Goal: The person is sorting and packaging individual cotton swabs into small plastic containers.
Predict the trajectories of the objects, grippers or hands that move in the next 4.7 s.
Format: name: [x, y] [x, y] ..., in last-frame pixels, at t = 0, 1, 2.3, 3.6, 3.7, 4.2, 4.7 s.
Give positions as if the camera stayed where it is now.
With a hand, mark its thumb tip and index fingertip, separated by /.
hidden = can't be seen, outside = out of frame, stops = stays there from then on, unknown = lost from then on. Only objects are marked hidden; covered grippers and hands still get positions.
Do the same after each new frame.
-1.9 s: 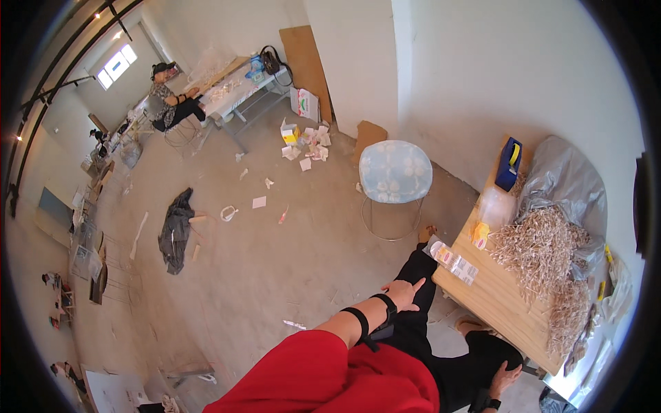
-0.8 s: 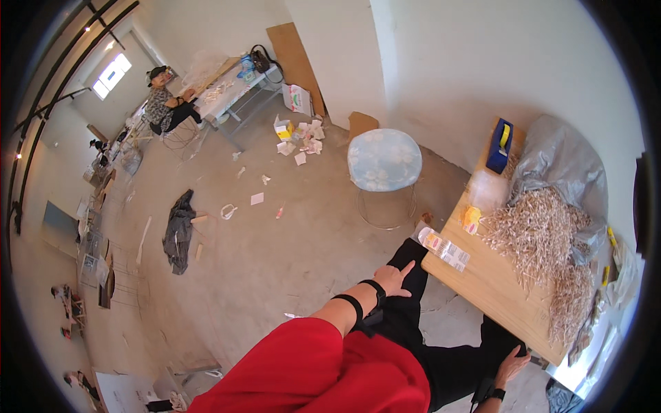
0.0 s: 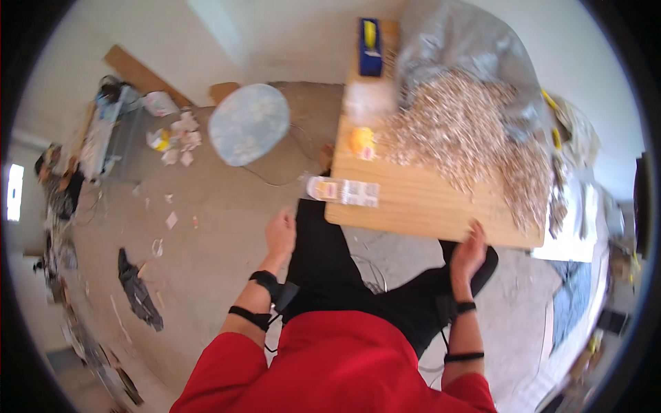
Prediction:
left hand: [293, 216]/[292, 211] [344, 231]/[310, 209] [342, 228]/[308, 206] [342, 227]/[308, 207] [343, 226]/[308, 207] [336, 229]/[302, 209] [342, 229]/[309, 209]
right hand: [471, 236]/[474, 223] [397, 194]/[396, 180] [396, 194]/[395, 181] [395, 194]/[394, 181] [396, 194]/[394, 181] [389, 196]/[388, 183] [395, 195]/[393, 183]

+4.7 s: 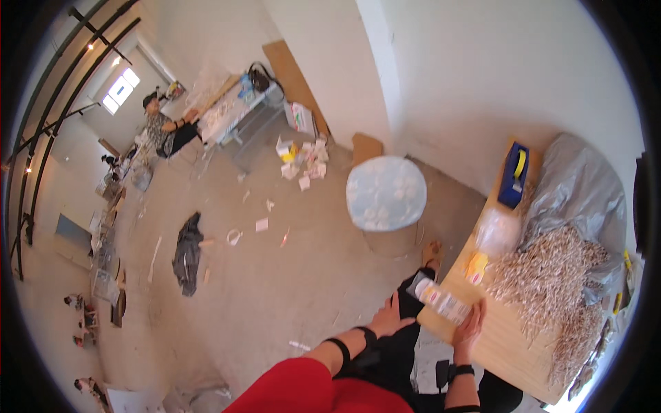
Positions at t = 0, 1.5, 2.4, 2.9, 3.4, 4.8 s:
left hand: [413, 321]/[394, 290] [347, 277]/[349, 269] outside/[155, 401] unknown
right hand: [472, 314]/[476, 302] [505, 324]/[504, 314] unknown

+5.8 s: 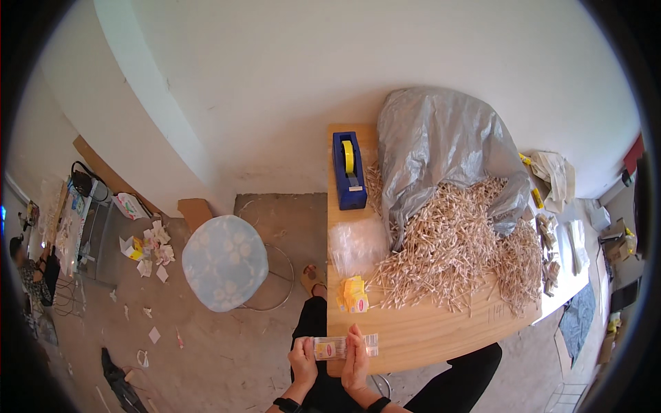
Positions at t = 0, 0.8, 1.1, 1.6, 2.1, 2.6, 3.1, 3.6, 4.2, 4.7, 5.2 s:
left hand: [310, 338]/[311, 341] [312, 337]/[311, 339] [302, 338]/[301, 337] [404, 330]/[403, 322] [430, 302]/[437, 292] [397, 324]/[403, 320] [393, 330]/[396, 321] [375, 327]/[370, 324] [398, 339]/[399, 330] [380, 354]/[378, 352] [387, 358]/[383, 354]
right hand: [349, 344]/[348, 335] [345, 341]/[344, 331] [356, 338]/[354, 329] [443, 326]/[444, 322] [425, 332]/[429, 327] [423, 331]/[427, 325] [432, 330]/[433, 325] [435, 330]/[436, 326] [436, 330]/[437, 326] [414, 332]/[416, 327] [403, 336]/[407, 333]

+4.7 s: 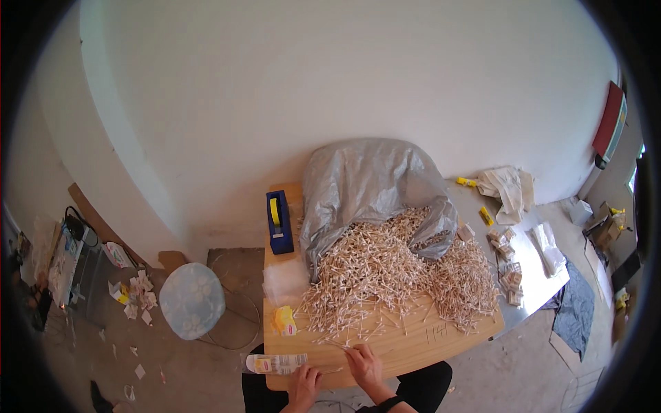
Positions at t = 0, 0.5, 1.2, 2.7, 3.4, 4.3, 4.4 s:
left hand: [321, 377]/[317, 375] [328, 381]/[323, 377] [335, 381]/[329, 374] [336, 380]/[333, 366] [334, 381]/[329, 368] stops
right hand: [347, 356]/[348, 351] [339, 360]/[343, 357] [343, 367]/[344, 365] [350, 356]/[350, 353] [340, 358]/[340, 356] [375, 343]/[372, 340] [372, 347]/[370, 345]

